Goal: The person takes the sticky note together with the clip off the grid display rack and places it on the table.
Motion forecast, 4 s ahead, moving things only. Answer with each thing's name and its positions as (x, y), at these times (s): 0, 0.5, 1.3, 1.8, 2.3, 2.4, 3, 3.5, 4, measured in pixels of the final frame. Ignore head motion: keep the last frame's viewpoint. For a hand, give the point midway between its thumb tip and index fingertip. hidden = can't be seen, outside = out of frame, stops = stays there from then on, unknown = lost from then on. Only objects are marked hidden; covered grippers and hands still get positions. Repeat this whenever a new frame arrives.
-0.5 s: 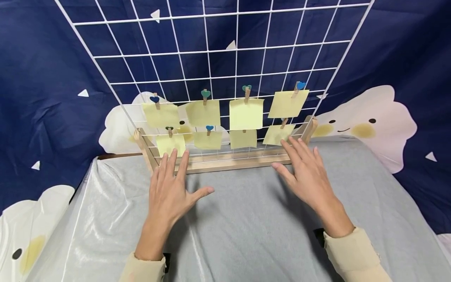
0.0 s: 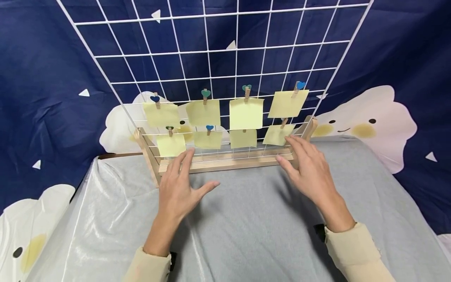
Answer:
left hand: (211, 165) (224, 162) (244, 157) (254, 151) (265, 141) (269, 139) (279, 130) (282, 122) (278, 119)
right hand: (287, 147) (297, 138) (306, 125) (304, 120) (306, 114) (307, 112) (309, 99) (308, 89) (304, 85)

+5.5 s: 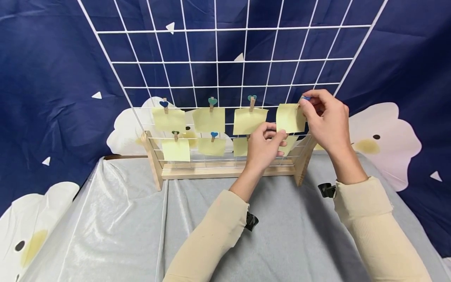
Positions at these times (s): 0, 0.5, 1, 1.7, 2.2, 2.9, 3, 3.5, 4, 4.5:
yellow sticky note: (291, 118) (292, 119) (293, 119) (278, 124) (258, 124) (231, 130) (228, 130) (213, 132) (200, 135) (183, 136)
wooden clip with blue heart: (306, 99) (305, 100) (303, 103) (311, 107) (321, 116) (327, 136) (327, 141) (331, 154) (333, 163) (331, 168)
left hand: (288, 130) (286, 130) (286, 132) (270, 136) (252, 137) (226, 143) (222, 143) (209, 147) (196, 150) (181, 152)
right hand: (308, 97) (309, 99) (311, 98) (320, 104) (329, 115) (334, 135) (334, 138) (338, 150) (338, 158) (338, 164)

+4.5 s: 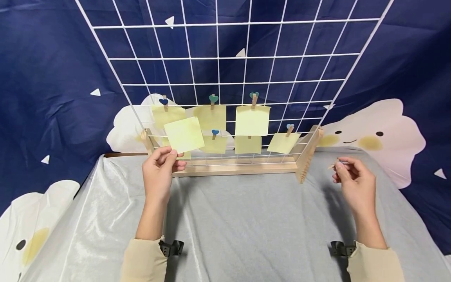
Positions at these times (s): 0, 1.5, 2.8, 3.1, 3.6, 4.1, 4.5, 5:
yellow sticky note: (184, 135) (149, 140) (132, 150) (133, 157) (138, 164) (140, 166) (140, 167) (140, 171)
wooden clip with blue heart: (333, 165) (333, 172) (333, 171) (333, 171) (333, 172) (329, 173) (324, 176) (324, 177)
left hand: (182, 150) (146, 159) (128, 170) (126, 173) (129, 177) (130, 179) stops
right hand: (341, 162) (339, 168) (340, 167) (341, 168) (342, 170) (339, 173) (334, 175) (334, 176)

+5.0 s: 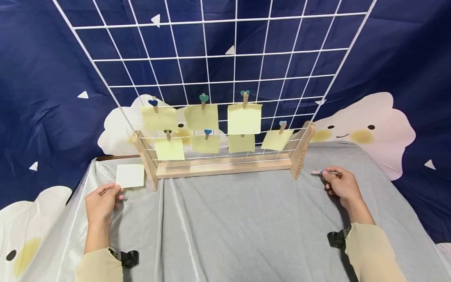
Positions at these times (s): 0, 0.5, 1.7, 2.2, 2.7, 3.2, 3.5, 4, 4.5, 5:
left hand: (125, 185) (125, 188) (124, 190) (125, 184) (135, 175) (158, 168) (167, 166) (180, 162) (189, 159) (198, 154)
right hand: (328, 170) (328, 172) (330, 168) (330, 163) (329, 155) (328, 149) (324, 147) (323, 140) (312, 136) (300, 131)

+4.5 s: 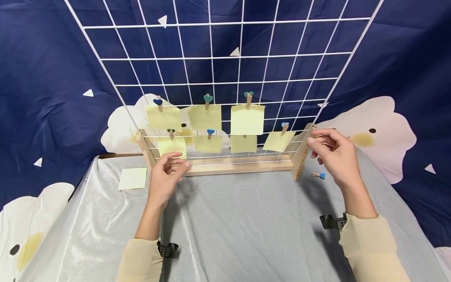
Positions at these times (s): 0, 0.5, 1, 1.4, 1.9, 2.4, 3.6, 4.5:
left hand: (192, 158) (201, 154) (211, 149) (220, 146) (226, 142) (233, 137) (238, 130) (240, 127)
right hand: (314, 138) (302, 133) (293, 129) (287, 124) (278, 116) (271, 111) (253, 96) (253, 97)

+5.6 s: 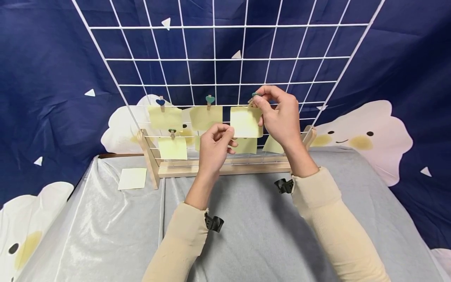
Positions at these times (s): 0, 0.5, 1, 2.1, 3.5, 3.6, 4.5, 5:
yellow sticky note: (246, 122) (240, 124) (233, 128) (211, 132) (191, 137) (189, 138) (176, 139) (169, 142)
wooden clip with green heart: (253, 99) (259, 99) (262, 105) (276, 116) (295, 127) (298, 127) (306, 134) (309, 140)
left hand: (239, 129) (232, 131) (224, 135) (203, 140) (185, 145) (183, 145) (171, 148) (163, 151)
right hand: (259, 96) (265, 96) (268, 102) (283, 111) (304, 123) (306, 123) (315, 131) (318, 135)

